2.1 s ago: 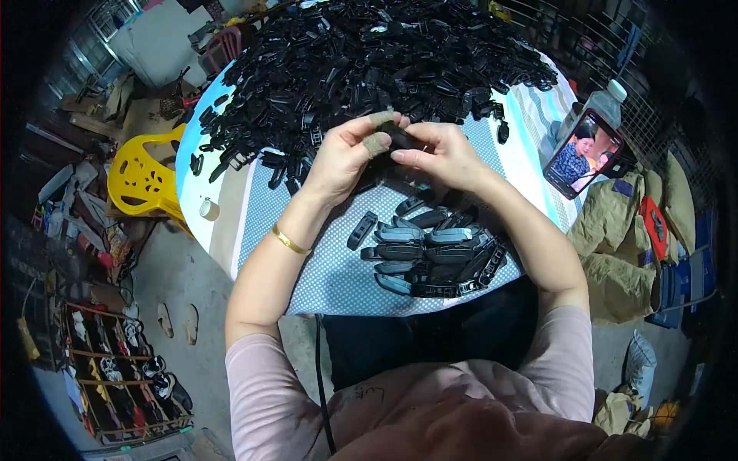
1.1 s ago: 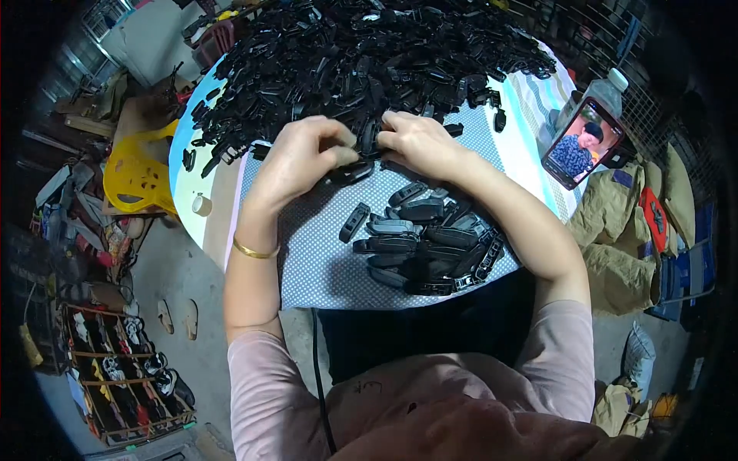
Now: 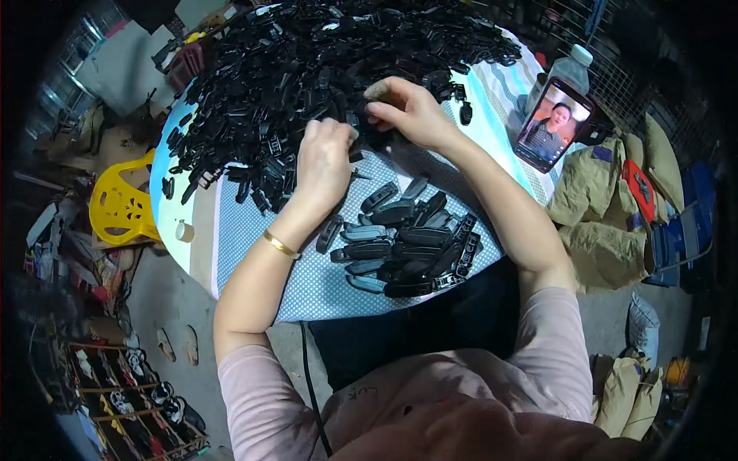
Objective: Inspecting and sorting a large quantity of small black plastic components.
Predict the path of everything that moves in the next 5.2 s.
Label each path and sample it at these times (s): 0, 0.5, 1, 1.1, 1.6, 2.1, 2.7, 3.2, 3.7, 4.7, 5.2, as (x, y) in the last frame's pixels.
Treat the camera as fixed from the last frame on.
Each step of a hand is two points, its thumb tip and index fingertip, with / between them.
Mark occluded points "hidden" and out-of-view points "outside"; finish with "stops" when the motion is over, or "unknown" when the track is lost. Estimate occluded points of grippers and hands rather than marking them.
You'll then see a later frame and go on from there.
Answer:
black plastic buckle: (352, 144) (346, 127) (353, 129) (357, 127) (358, 141) (420, 185) hidden hidden hidden hidden hidden
black plastic buckle: hidden hidden hidden hidden hidden (333, 172) (348, 132) (349, 131) (353, 140) hidden hidden
black plastic buckle: hidden hidden hidden hidden hidden hidden hidden hidden hidden (421, 130) (359, 113)
left hand: (346, 144)/(351, 138) (332, 128)/(339, 119) (339, 127)/(343, 111) (337, 128)/(343, 111) (346, 154)/(356, 131) (328, 180)/(326, 164) (336, 137)/(340, 121) (339, 131)/(344, 114) (332, 132)/(343, 119) (415, 145)/(414, 127) (363, 106)/(365, 105)
right hand: (369, 105)/(368, 97) (355, 134)/(351, 111) (352, 139)/(359, 117) (351, 143)/(358, 123) (355, 191)/(345, 169) (401, 113)/(390, 105) (360, 126)/(349, 125) (357, 131)/(356, 120) (347, 160)/(355, 145) (417, 76)/(409, 66) (398, 75)/(390, 68)

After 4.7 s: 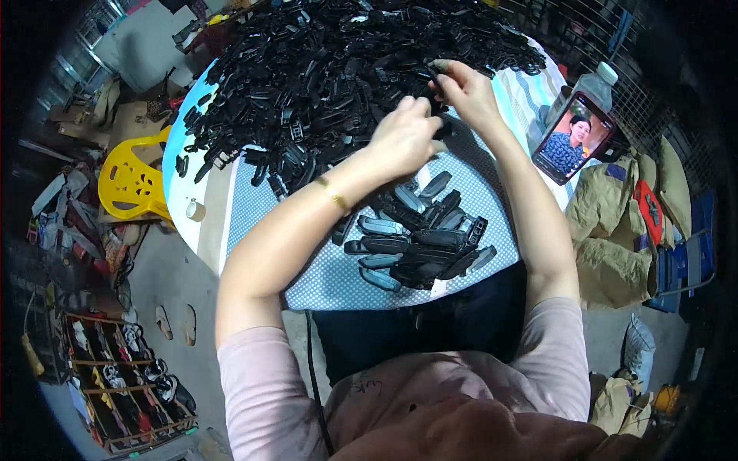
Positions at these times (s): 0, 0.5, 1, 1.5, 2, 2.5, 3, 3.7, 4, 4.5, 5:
black plastic buckle: (439, 130) (380, 108) (371, 122) (372, 124) (372, 128) hidden hidden hidden hidden hidden hidden
black plastic buckle: hidden hidden hidden hidden hidden hidden (355, 148) (362, 127) (370, 123) (372, 128) (409, 185)
left hand: (433, 144)/(433, 127) (385, 101)/(387, 101) (369, 126)/(366, 104) (369, 121)/(368, 106) (357, 116)/(369, 104) (363, 161)/(360, 148) (346, 144)/(348, 141) (352, 124)/(360, 109) (364, 128)/(369, 110) (359, 124)/(369, 110) (390, 156)/(393, 145)
right hand: (439, 76)/(432, 66) (422, 74)/(414, 66) (383, 117)/(377, 115) (384, 124)/(383, 112) (374, 148)/(375, 134) (388, 154)/(388, 143) (400, 96)/(400, 79) (376, 121)/(370, 125) (379, 120)/(382, 116) (371, 146)/(376, 129) (408, 150)/(409, 129)

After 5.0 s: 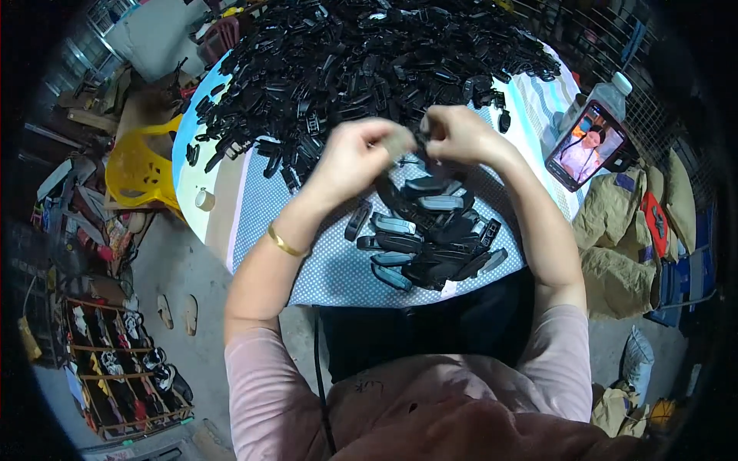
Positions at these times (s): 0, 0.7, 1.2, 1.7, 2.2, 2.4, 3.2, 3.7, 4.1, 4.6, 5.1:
black plastic buckle: hidden (301, 89) (362, 113) (381, 114) (382, 117) (379, 122) hidden hidden hidden hidden hidden
black plastic buckle: hidden hidden hidden hidden hidden hidden hidden (400, 140) (386, 112) (381, 109) (379, 112)
left hand: (408, 154)/(411, 144) (290, 73)/(292, 70) (364, 117)/(362, 98) (378, 124)/(377, 100) (369, 112)/(378, 95) (364, 113)/(374, 97) (386, 142)/(393, 130) (395, 152)/(403, 132) (383, 123)/(384, 106) (362, 98)/(369, 85) (376, 119)/(374, 102)
right hand: (424, 149)/(425, 129) (335, 183)/(324, 166) (395, 116)/(392, 105) (393, 115)/(390, 105) (381, 140)/(389, 138) (377, 146)/(384, 135) (414, 104)/(407, 90) (434, 90)/(425, 76) (398, 109)/(390, 108) stops

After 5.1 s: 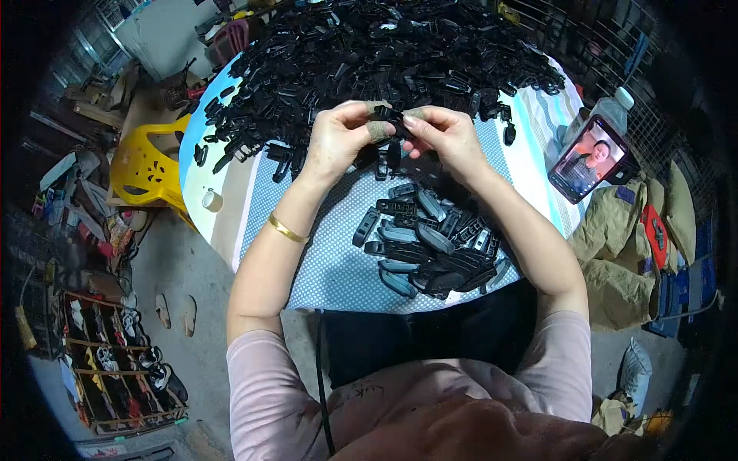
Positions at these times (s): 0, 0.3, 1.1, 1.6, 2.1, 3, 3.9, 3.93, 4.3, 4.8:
black plastic buckle: hidden hidden hidden (404, 142) (387, 126) (397, 121) (462, 191) (460, 188) (460, 188) hidden
black plastic buckle: hidden hidden hidden hidden hidden hidden hidden hidden (431, 147) (407, 116)
left hand: (388, 128)/(386, 110) (393, 128)/(393, 109) (434, 181)/(445, 151) (401, 156)/(399, 134) (378, 125)/(383, 106) (392, 126)/(394, 109) (444, 200)/(458, 177) (444, 190)/(456, 172) (424, 158)/(429, 143) (403, 115)/(409, 112)
right hand: (405, 119)/(397, 121) (402, 121)/(397, 118) (453, 158)/(440, 150) (440, 135)/(438, 118) (403, 138)/(396, 116) (404, 134)/(402, 114) (460, 129)/(462, 125) (456, 137)/(461, 129) (446, 133)/(444, 113) (414, 121)/(415, 107)

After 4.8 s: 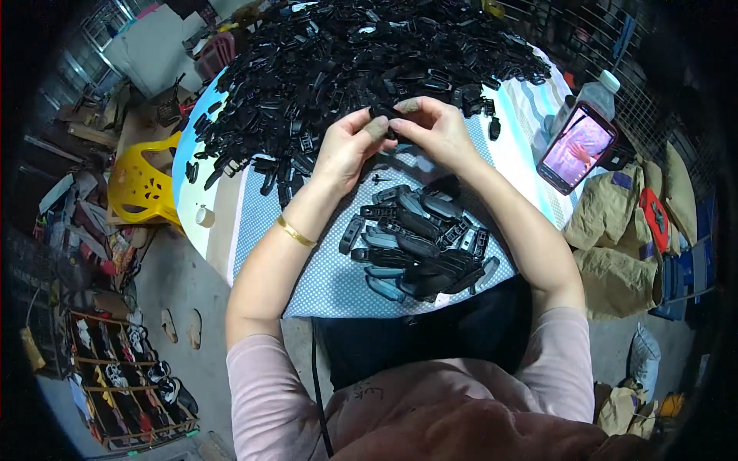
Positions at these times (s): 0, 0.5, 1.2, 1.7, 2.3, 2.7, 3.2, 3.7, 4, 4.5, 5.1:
black plastic buckle: hidden hidden hidden hidden (383, 117) (384, 120) (384, 125) (412, 177) stops
left hand: (380, 120)/(387, 115) (378, 116)/(377, 100) (423, 201)/(443, 170) (364, 152)/(360, 139) (383, 123)/(388, 109) (381, 122)/(380, 103) (376, 116)/(386, 105) (389, 120)/(392, 99) (428, 152)/(406, 116) (400, 121)/(413, 110) (363, 108)/(398, 109)
right hand: (392, 124)/(394, 110) (390, 134)/(399, 119) (382, 176)/(375, 168) (405, 119)/(401, 105) (395, 114)/(388, 117) (393, 119)/(390, 117) (377, 139)/(386, 140) (397, 139)/(399, 129) (400, 125)/(405, 121) (400, 127)/(410, 127) (396, 122)/(386, 121)

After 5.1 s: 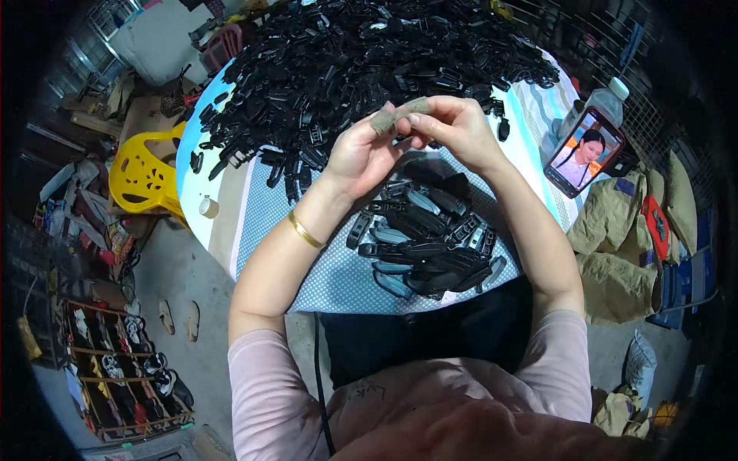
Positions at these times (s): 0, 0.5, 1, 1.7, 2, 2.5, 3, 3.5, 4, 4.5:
black plastic buckle: hidden hidden (373, 152) (386, 149) (382, 136) (384, 124) (389, 132) hidden hidden hidden
black plastic buckle: hidden hidden hidden hidden hidden hidden hidden hidden (384, 127) (367, 127)
left hand: (377, 102)/(412, 105) (384, 116)/(429, 89) (370, 165)/(369, 144) (391, 163)/(387, 136) (391, 136)/(391, 117) (384, 134)/(385, 117) (376, 128)/(382, 114) (404, 175)/(411, 143) (383, 125)/(386, 115) (377, 132)/(374, 118)
right hand: (410, 117)/(399, 117) (412, 110)/(401, 100) (431, 111)/(434, 100) (416, 113)/(423, 110) (422, 93)/(423, 75) (393, 136)/(388, 119) (387, 146)/(392, 130) (428, 118)/(430, 111) (391, 153)/(400, 132) (411, 128)/(398, 112)

